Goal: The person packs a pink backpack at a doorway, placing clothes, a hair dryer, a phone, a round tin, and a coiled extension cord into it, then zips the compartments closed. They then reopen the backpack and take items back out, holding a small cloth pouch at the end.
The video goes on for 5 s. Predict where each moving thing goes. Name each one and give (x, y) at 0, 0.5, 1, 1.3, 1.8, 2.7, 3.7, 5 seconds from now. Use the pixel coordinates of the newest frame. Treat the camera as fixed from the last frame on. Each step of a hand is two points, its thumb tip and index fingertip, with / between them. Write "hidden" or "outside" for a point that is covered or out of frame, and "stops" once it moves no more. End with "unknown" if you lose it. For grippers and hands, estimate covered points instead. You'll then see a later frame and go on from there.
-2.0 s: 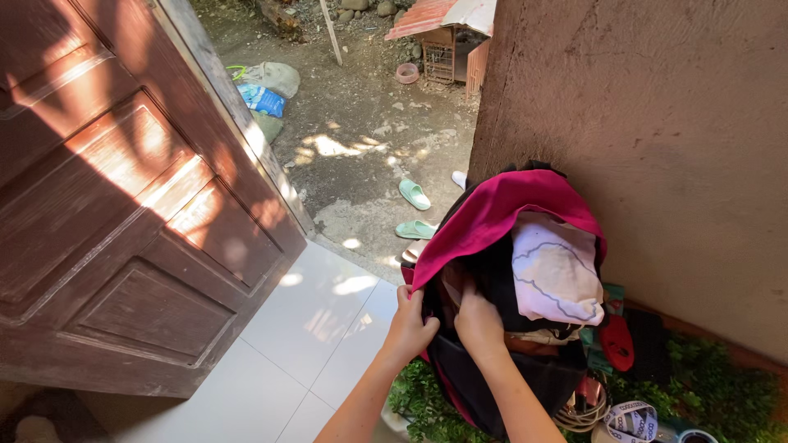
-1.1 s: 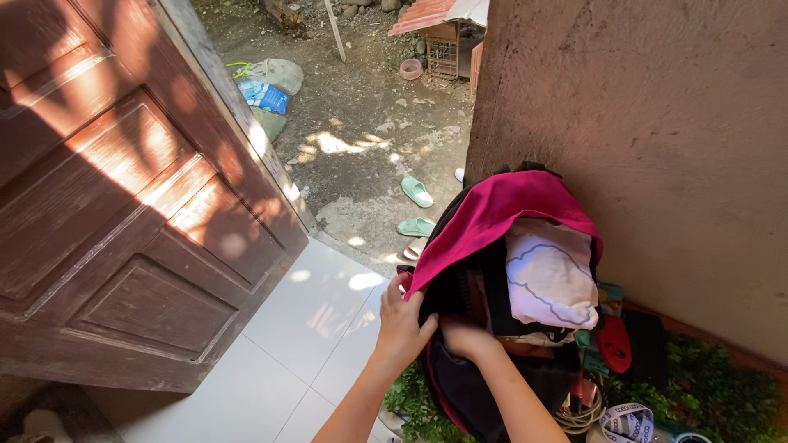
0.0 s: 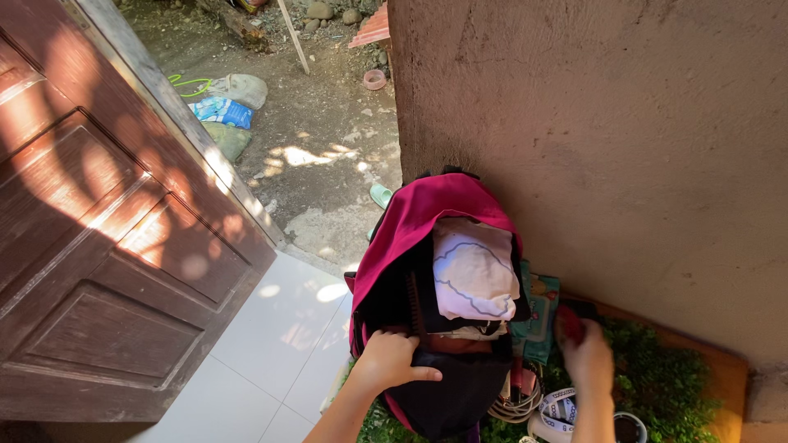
round red pouch with cartoon print: (569, 325) (586, 337) stops
teal wet wipes pack: (538, 310) (538, 297) (544, 285) (614, 287) (440, 296) (374, 307) hidden (397, 312)
teal wet wipes pack: hidden hidden (524, 324) (524, 324) (524, 324) (524, 324) (524, 324) (540, 297)
left hand: (440, 380)/(412, 346) (433, 382)/(413, 344) (415, 348)/(407, 333) (390, 317)/(386, 314) (373, 312)/(368, 304) (360, 323)/(352, 307) (384, 324)/(383, 308) (385, 321)/(382, 313)
right hand: (569, 338)/(586, 319) (514, 307)/(525, 293) (527, 289)/(553, 283) (611, 293)/(643, 284) (426, 317)/(449, 284) (399, 316)/(387, 289) (407, 322)/(397, 300) (525, 302)/(542, 300)

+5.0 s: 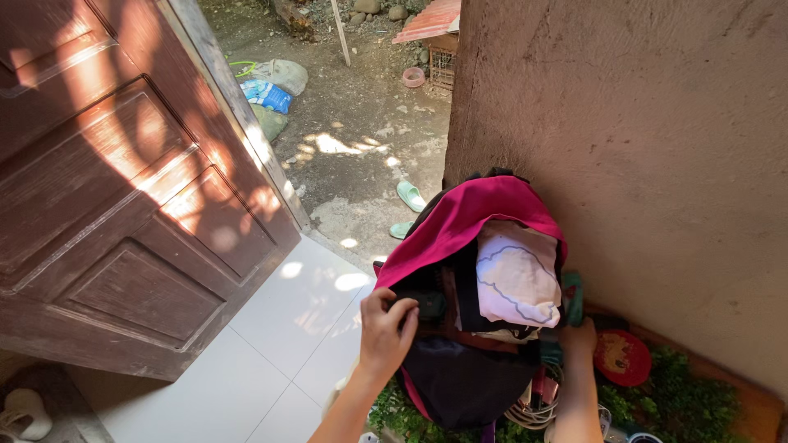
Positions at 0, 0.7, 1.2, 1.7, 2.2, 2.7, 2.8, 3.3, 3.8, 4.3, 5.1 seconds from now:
pink and black backpack: (472, 302) (472, 301) (465, 296) (467, 295) (468, 294) (468, 294) (466, 294) (454, 291) (458, 293) (456, 293) (462, 298)
teal wet wipes pack: (566, 311) (514, 305) (404, 282) hidden hidden hidden hidden hidden hidden hidden hidden
clear water bottle with blue label: hidden hidden hidden hidden hidden hidden hidden outside outside outside (586, 357)
left hand: (414, 311)/(412, 303) (401, 303)/(390, 277) (399, 315)/(389, 270) (400, 318)/(384, 269) (403, 316)/(388, 268) (409, 320)/(391, 268) (413, 318)/(395, 275) (425, 309)/(424, 279) (424, 299)/(420, 275) (439, 308)/(438, 286) (415, 291)/(412, 280)
right hand: (550, 314)/(567, 315) (490, 305)/(510, 277) (430, 286)/(422, 266) (426, 257)/(430, 249) (400, 268)/(404, 251) (390, 281)/(388, 269) (397, 288)/(393, 276) (595, 363)/(598, 358) outside outside (626, 350)/(659, 367)

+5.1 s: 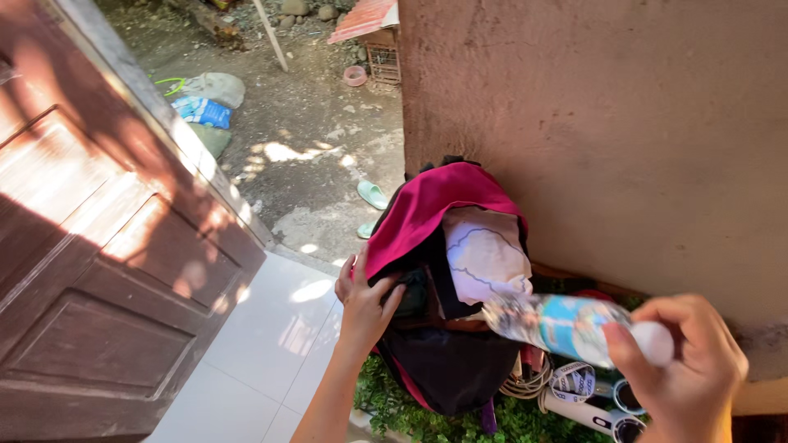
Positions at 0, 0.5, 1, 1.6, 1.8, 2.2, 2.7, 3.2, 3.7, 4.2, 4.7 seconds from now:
blue-grey handheld fan with lanyard: (601, 388) (601, 388) (601, 388) (601, 388) (601, 388) (601, 388) (597, 393) (603, 389) (603, 337) (506, 335) (427, 282)
left hand: (399, 291)/(394, 281) (380, 272)/(368, 248) (379, 270)/(370, 249) (384, 271)/(370, 245) (382, 270)/(381, 254) (399, 279)/(397, 264) (413, 287)/(412, 272) (406, 291)/(403, 275) (475, 337)/(478, 310) (464, 330)/(491, 324) (427, 327)/(417, 274)
right hand: (606, 312)/(637, 323) (396, 254)/(410, 238) (403, 236)/(400, 218) (399, 239)/(395, 217) (417, 261)/(416, 238) (576, 306)/(584, 291) (594, 387)/(640, 385) (597, 373)/(654, 391) (622, 333)/(644, 342) (517, 318)/(544, 302) (436, 304)/(454, 271)

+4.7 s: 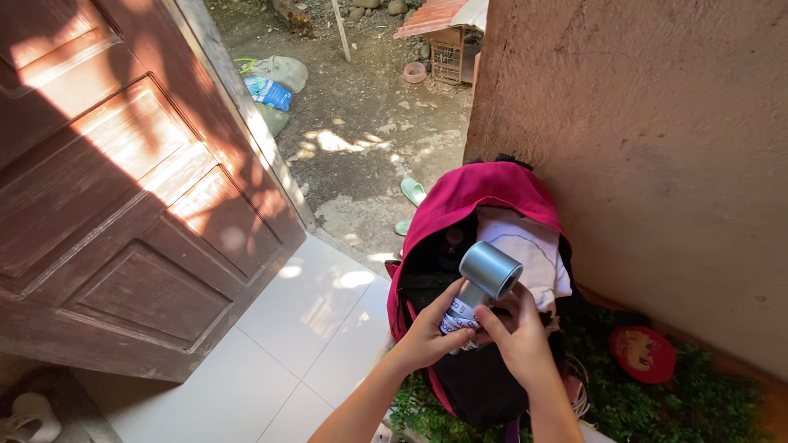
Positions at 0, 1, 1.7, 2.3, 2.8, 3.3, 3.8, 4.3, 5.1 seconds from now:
blue-grey handheld fan with lanyard: (478, 289) (441, 268) (434, 264) stops
white handheld fan: (595, 436) (595, 436) (595, 436) (595, 436) outside outside (676, 361) (635, 332) (581, 343)
left hand: (471, 334)/(466, 280) (435, 257)/(432, 234) (432, 262)/(428, 242) (483, 286)/(467, 249) (514, 310)/(507, 275) (501, 311)/(493, 279) (563, 391)/(566, 344) (535, 379)/(546, 389) (500, 341)/(499, 336)
right hand: (483, 313)/(504, 282) (431, 272)/(449, 252) (433, 312)/(439, 289) (605, 380)/(629, 378) (594, 412)/(596, 432) (624, 417)/(633, 432) (631, 381)/(636, 362) (586, 353)/(605, 319) (530, 359)/(546, 326)

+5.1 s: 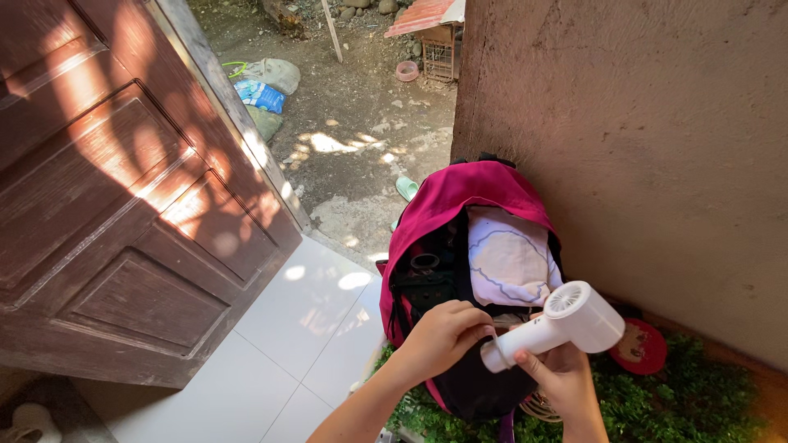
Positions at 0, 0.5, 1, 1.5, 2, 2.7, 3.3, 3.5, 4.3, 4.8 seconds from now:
white handheld fan: (552, 329) (508, 319) (453, 256) (402, 243) (407, 249) (401, 250) hidden hidden hidden hidden
left hand: (487, 333)/(487, 328) (466, 327)/(465, 328) (400, 270)/(375, 244) (380, 259)/(380, 250) (385, 255)/(384, 248) (386, 257)/(385, 248) (384, 258)/(383, 249) (384, 258)/(382, 249) (385, 260)/(384, 254) (381, 260)/(381, 256)
right hand: (519, 351)/(535, 318) (486, 344)/(491, 311) (431, 272)/(436, 264) (389, 262)/(402, 244) (400, 266)/(425, 248) (397, 269)/(424, 232) (394, 258)/(407, 241) (393, 261)/(407, 237) (396, 256)/(415, 241) (393, 264)/(405, 247)

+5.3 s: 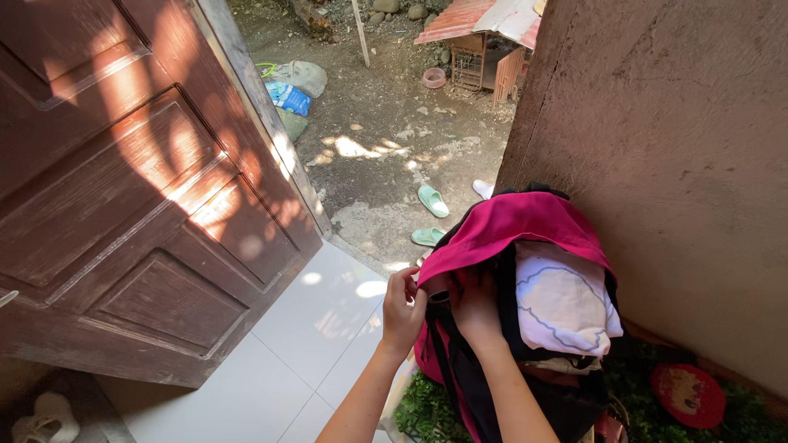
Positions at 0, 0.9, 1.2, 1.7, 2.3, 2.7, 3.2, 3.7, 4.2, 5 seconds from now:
pink and black backpack: (515, 317) (513, 317) (511, 319) (505, 322) (496, 320) (501, 320) (492, 319) (493, 317) (501, 319) (503, 320)
left hand: (422, 287)/(418, 270) (492, 269)/(495, 244) (496, 269)/(497, 242) (491, 296)/(491, 263) (481, 283)/(472, 254) (486, 283)/(484, 249) (564, 313)/(545, 247) (585, 314)/(561, 249) (583, 348)/(581, 278) (572, 306)/(563, 265)
right hand: (450, 282)/(464, 262) (473, 327)/(489, 288) (492, 325)/(508, 293) (516, 311)/(532, 268) (503, 311)/(521, 266) (612, 295)/(616, 277) (570, 343)/(567, 342) (595, 305)/(600, 300) (601, 289)/(601, 281) (608, 292)/(606, 286)

